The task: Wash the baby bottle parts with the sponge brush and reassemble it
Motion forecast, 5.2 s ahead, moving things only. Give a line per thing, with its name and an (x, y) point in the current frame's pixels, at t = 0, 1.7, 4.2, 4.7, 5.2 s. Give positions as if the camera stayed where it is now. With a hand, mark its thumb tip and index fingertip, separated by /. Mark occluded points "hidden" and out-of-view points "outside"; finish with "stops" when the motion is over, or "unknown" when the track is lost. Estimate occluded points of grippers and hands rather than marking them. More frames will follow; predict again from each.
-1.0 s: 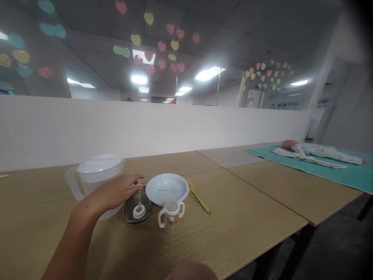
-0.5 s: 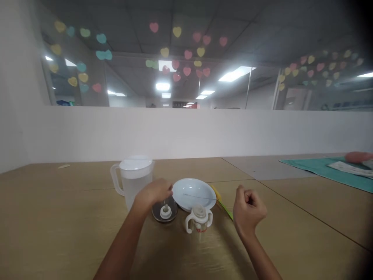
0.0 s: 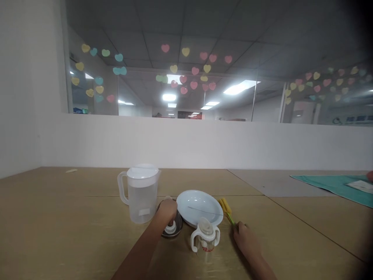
white bottle collar ring: (170, 228) (227, 226) hidden (213, 227) (213, 228)
clear silicone nipple: hidden (223, 222) hidden (211, 218) (210, 218)
baby bottle with white handles: (205, 236) (205, 236) hidden (206, 241) (206, 245)
right hand: (237, 225)/(235, 230) (220, 221)/(227, 219) unknown

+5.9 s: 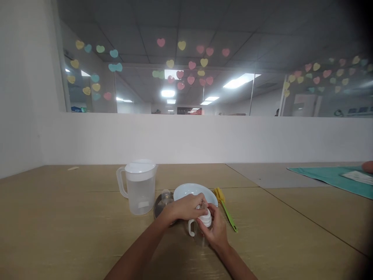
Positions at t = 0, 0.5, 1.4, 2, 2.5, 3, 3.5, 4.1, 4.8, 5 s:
clear dome bottle cap: (166, 196) (166, 196) (166, 196) (166, 196) (165, 201) (196, 191) (202, 208) stops
left hand: (206, 212)/(205, 208) (209, 209)/(201, 205) (206, 224)/(207, 195) (201, 226)/(211, 193) (165, 202)/(169, 190) (194, 196)/(196, 183) (201, 216)/(205, 202) (208, 215)/(207, 196) (205, 211)/(211, 195) (205, 211)/(210, 196)

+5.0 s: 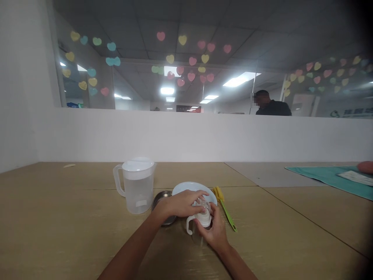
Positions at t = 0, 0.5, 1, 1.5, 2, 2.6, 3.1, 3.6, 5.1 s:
white bottle collar ring: (203, 216) (205, 218) (203, 214) (203, 213) (203, 216) (203, 215) (205, 197) (201, 181) (194, 181)
clear silicone nipple: hidden hidden (203, 209) (203, 207) (202, 209) (203, 208) (207, 191) (199, 177) (190, 180)
clear dome bottle cap: (202, 206) (203, 208) (198, 193) (193, 207) hidden hidden hidden hidden hidden
left hand: (205, 211)/(211, 196) (204, 217)/(211, 204) (202, 199)/(206, 184) (189, 209)/(200, 207) (203, 220)/(214, 196) (207, 228)/(210, 194) (211, 206)/(207, 180) (206, 188)/(201, 169) (201, 188)/(191, 182)
right hand: (197, 218)/(206, 203) (198, 217)/(206, 203) (197, 217)/(203, 202) (197, 217)/(202, 205) (197, 219)/(206, 201) (197, 220)/(206, 202) (195, 219)/(205, 202) (199, 221)/(204, 206) (211, 202)/(211, 200)

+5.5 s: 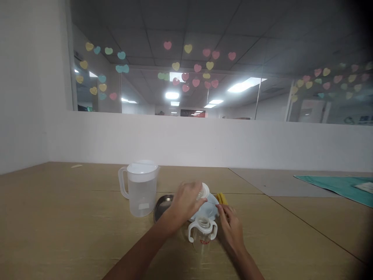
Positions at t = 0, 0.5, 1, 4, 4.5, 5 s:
white bottle collar ring: (203, 191) (223, 219) (227, 203) (196, 210) stops
clear silicone nipple: (192, 187) (192, 189) (192, 191) (187, 205) stops
translucent lidded pitcher: (142, 188) (142, 188) (142, 188) (148, 171) (156, 170) (152, 171)
left hand: (208, 200)/(201, 193) (229, 220)/(217, 211) (199, 192)/(197, 192) (143, 153)/(140, 156) (151, 151)/(150, 153) (150, 152)/(147, 153)
right hand: (218, 206)/(214, 206) (229, 218)/(215, 210) (229, 206)/(223, 198) unknown

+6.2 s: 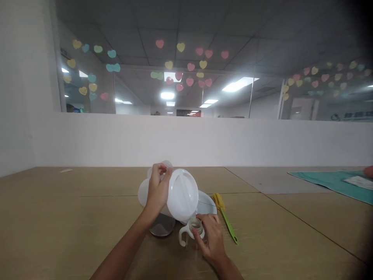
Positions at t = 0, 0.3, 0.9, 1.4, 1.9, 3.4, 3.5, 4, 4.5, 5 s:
clear dome bottle cap: (189, 202) (189, 202) (189, 202) (189, 202) (189, 202) (189, 202) (189, 202) (188, 205) (189, 198) (200, 186)
translucent lidded pitcher: (168, 194) (142, 185) (138, 190) (137, 191) (156, 184) (137, 193) stops
yellow sponge brush with green handle: (225, 218) (225, 218) (225, 218) (225, 218) (224, 213) (226, 213) (228, 211) (228, 206) (235, 206) (228, 205)
left hand: (171, 167)/(166, 168) (130, 161)/(126, 163) (123, 168)/(119, 169) (124, 167)/(120, 175) (161, 187)/(149, 168) (141, 211)/(119, 194) (159, 213)/(155, 191) (184, 203)/(187, 197) (188, 189)/(190, 185) (202, 184)/(200, 183)
right hand: (195, 227)/(195, 219) (195, 226)/(195, 218) (194, 225)/(194, 218) (223, 206)/(226, 204) (220, 214)/(228, 212) (230, 221)/(229, 213) (231, 220)/(230, 212) (232, 217)/(232, 209) (236, 215)/(236, 208) (230, 216)/(230, 208)

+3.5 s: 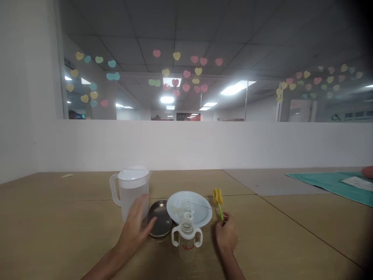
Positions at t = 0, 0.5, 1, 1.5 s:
clear dome bottle cap: (186, 205) (184, 208) (184, 201) (193, 188)
yellow sponge brush with green handle: (221, 212) (219, 207) (221, 205) (214, 206)
left hand: (153, 214)/(149, 194) (179, 205)/(182, 200) (182, 192)/(185, 188) (194, 186)/(192, 185)

